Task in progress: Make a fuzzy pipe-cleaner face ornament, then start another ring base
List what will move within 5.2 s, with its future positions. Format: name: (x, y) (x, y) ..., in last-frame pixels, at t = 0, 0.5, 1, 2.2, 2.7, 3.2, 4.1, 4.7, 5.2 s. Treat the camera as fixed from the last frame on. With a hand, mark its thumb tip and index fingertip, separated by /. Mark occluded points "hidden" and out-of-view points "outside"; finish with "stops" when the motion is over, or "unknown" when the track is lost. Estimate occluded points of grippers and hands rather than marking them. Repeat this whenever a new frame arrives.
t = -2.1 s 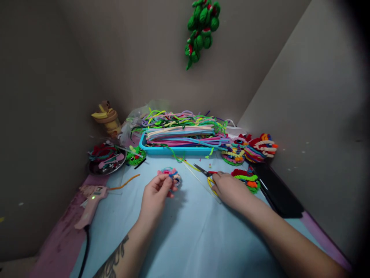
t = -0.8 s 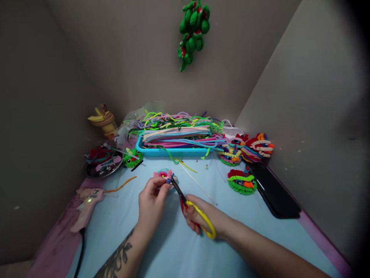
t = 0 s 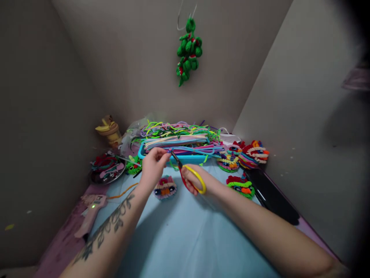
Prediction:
red and yellow handled scissors: (184, 168) (186, 154) (197, 149) (202, 174) stops
small blue and purple pipe-cleaner coil: (170, 153) (174, 141) (161, 154) (177, 187) (180, 188) (180, 188) (182, 188) (182, 189) (183, 185)
left hand: (170, 155)/(168, 156) (174, 142)/(171, 144) (162, 154)/(158, 155) (177, 187)/(173, 188) (179, 187)/(182, 191) (180, 189)/(180, 196) (185, 195)/(182, 191) (184, 190)/(184, 195) (184, 191)/(182, 192)
right hand: (180, 167)/(184, 181) (181, 148)/(186, 162) (195, 140)/(194, 155) (179, 185)/(176, 183) (181, 181)/(182, 184) (181, 182)/(181, 185) (181, 180)/(184, 184) (181, 182)/(182, 185) (182, 185)/(182, 186)

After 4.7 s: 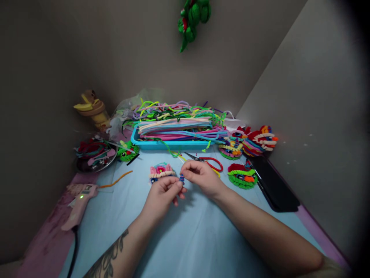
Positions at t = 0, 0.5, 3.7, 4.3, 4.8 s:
pink hot glue gun: (80, 203) (80, 203) (159, 213) (162, 216) (162, 217)
left hand: (185, 181)/(184, 186) (184, 182)/(181, 182) (169, 221)/(166, 211) (166, 222)/(169, 222) (167, 223)/(168, 222)

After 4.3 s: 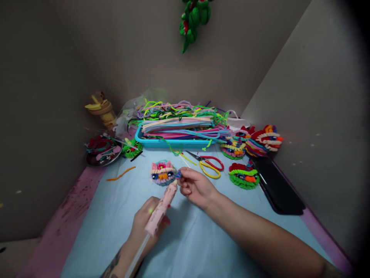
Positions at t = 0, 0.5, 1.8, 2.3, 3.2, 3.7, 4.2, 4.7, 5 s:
small blue and purple pipe-cleaner coil: (179, 175) (178, 175) (178, 176) (178, 175) (178, 174) (184, 174) (171, 169) (159, 166) (160, 167)
pink hot glue gun: (161, 209) (161, 210) (162, 211) (163, 212) (164, 218) (125, 205) (79, 200) (64, 213) (64, 213)
left hand: (164, 215)/(167, 215) (165, 215)/(166, 215) (164, 215)/(164, 220) (164, 213)/(167, 206) (166, 217)/(168, 211) (116, 216)/(118, 199) (75, 209)/(85, 192) (148, 168)/(153, 158) (151, 170)/(154, 161)
right hand: (180, 173)/(184, 174) (180, 173)/(185, 175) (180, 175)/(184, 174) (180, 172)/(183, 173) (180, 171)/(184, 173) (185, 171)/(186, 171) (172, 166)/(172, 167) (162, 163)/(160, 165) (163, 163)/(161, 166)

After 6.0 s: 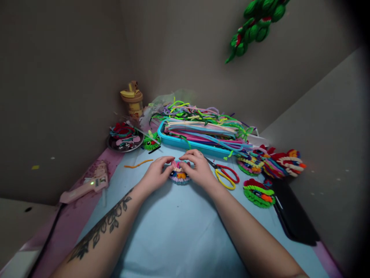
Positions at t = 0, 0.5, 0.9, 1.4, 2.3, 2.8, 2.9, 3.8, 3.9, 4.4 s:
small blue and purple pipe-cleaner coil: (178, 164) (178, 165) (179, 164) (179, 164) (183, 165) (181, 165) (181, 165) (185, 161) stops
left hand: (173, 166)/(175, 159) (175, 166)/(176, 160) (175, 166)/(176, 160) (175, 166)/(177, 159) (171, 163)/(173, 155) (177, 168)/(177, 161) (176, 169)/(177, 161) (174, 175)/(175, 157) (175, 173)/(174, 157) (175, 169)/(172, 155)
right hand: (181, 163)/(179, 161) (180, 162)/(180, 166) (181, 161)/(180, 164) (181, 162)/(179, 163) (193, 151)/(187, 154) (184, 163)/(182, 165) (183, 162)/(183, 165) (187, 179)/(194, 157) (189, 177)/(196, 156) (193, 177)/(198, 157)

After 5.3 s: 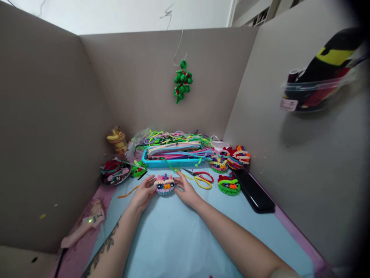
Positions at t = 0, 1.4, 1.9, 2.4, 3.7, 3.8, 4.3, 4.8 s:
pastel pipe-cleaner face ornament: (165, 185) (185, 182) (248, 143) (229, 145) (244, 171) stops
left hand: (158, 187)/(156, 176) (184, 193)/(173, 176) (185, 183)/(176, 175) (180, 181)/(174, 177) (178, 180)/(175, 177) (172, 178)/(171, 176) (158, 178)/(159, 176) (155, 177)/(156, 175)
right hand: (175, 190)/(176, 173) (183, 199)/(188, 168) (243, 149)/(252, 143) (226, 152)/(234, 141) (257, 170)/(238, 167) (209, 173)/(203, 173) (174, 148)/(170, 151) (175, 146)/(171, 143)

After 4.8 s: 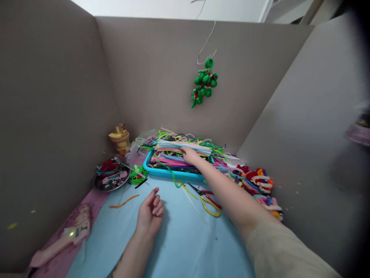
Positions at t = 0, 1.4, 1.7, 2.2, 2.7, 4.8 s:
left hand: (156, 190)/(158, 189) (183, 204)/(187, 202) (181, 202)/(185, 200) (178, 200)/(181, 198) (179, 202)/(182, 200) (166, 191)/(175, 192)

